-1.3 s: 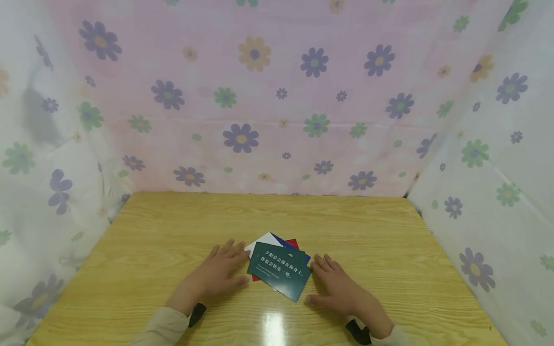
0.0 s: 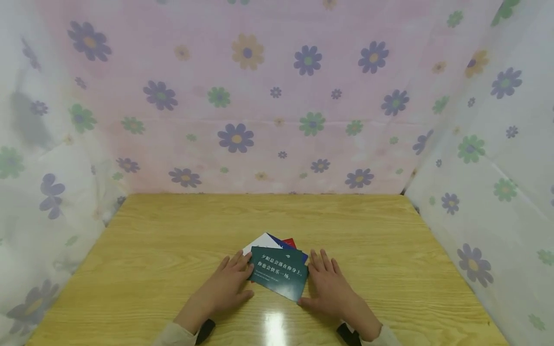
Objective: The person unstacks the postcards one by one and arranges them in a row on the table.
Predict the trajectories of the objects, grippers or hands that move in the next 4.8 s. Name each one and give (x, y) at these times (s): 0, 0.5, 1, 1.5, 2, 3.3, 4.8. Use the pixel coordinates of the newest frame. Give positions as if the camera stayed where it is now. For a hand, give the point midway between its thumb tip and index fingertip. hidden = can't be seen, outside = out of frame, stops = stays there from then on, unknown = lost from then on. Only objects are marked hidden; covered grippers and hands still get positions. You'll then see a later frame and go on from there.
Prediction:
left hand: (248, 279) (248, 282) (246, 280) (249, 270) (251, 286) (252, 268) (244, 271)

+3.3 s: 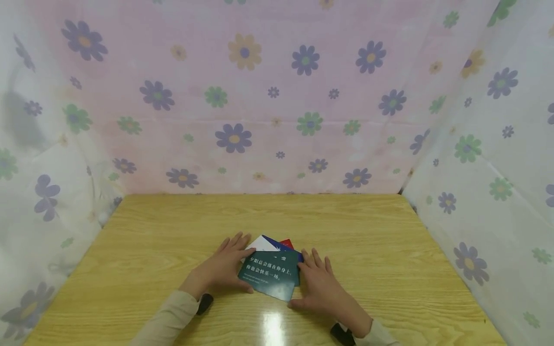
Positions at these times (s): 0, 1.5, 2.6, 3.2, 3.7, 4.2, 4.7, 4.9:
dark green postcard with horizontal text: (269, 274) (268, 275) (273, 268) (273, 264) (272, 254) (274, 240) (274, 225) (273, 218)
left hand: (250, 269) (242, 271) (244, 266) (245, 261) (243, 254) (246, 240) (247, 226) (248, 219)
right hand: (286, 284) (286, 278) (294, 271) (294, 264) (292, 255) (293, 241) (291, 226) (290, 219)

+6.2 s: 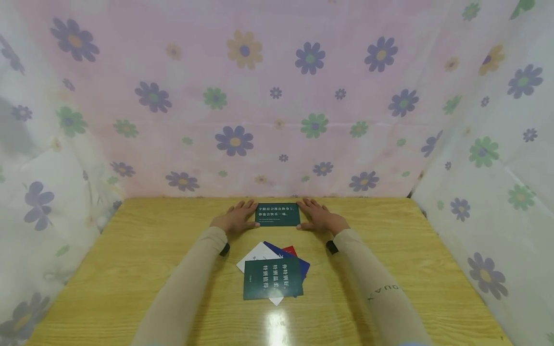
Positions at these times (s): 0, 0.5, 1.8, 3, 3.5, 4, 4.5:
left hand: (253, 213) (253, 211) (247, 244) (242, 279) stops

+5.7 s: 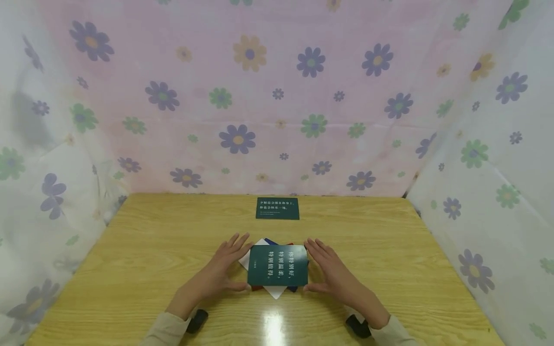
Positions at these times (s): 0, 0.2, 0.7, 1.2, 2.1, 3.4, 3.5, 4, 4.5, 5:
dark green postcard with vertical text: (278, 265) (281, 263) (293, 255) (302, 249) (316, 234) (322, 216) (322, 214) (321, 211) stops
left hand: (247, 264) (250, 262) (261, 255) (272, 248) (287, 232) (297, 214) unknown
right hand: (299, 266) (303, 264) (314, 256) (323, 249) (333, 236) (335, 216) (336, 215) (334, 210) unknown

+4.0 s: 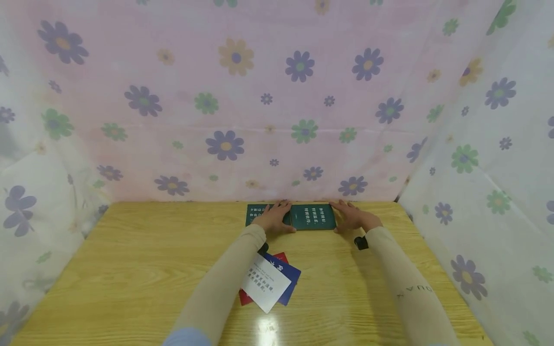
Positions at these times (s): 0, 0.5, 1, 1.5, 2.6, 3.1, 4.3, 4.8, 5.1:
white postcard: (265, 283) (265, 283) (265, 283) (265, 283) (251, 307) (256, 322) (254, 319) (249, 317) (246, 312)
blue postcard: (288, 274) (288, 274) (288, 274) (288, 274) (274, 271) (269, 279) (256, 308) stops

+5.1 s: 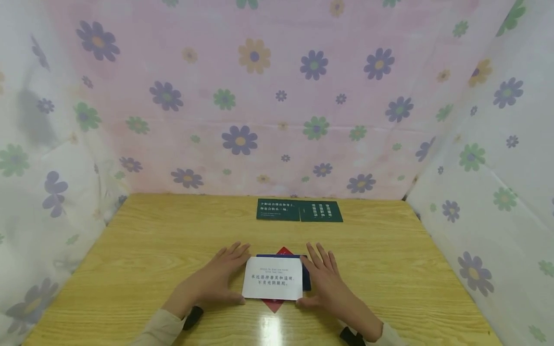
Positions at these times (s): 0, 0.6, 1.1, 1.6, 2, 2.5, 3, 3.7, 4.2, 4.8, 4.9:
white postcard: (273, 278) (265, 276) (258, 273) (254, 271) (250, 269) (245, 267) (239, 248) (236, 229) (234, 215) (236, 210) (236, 210)
left hand: (244, 277) (234, 272) (228, 269) (224, 269) unknown
right hand: (293, 280) (286, 278) (279, 274) (275, 274) unknown

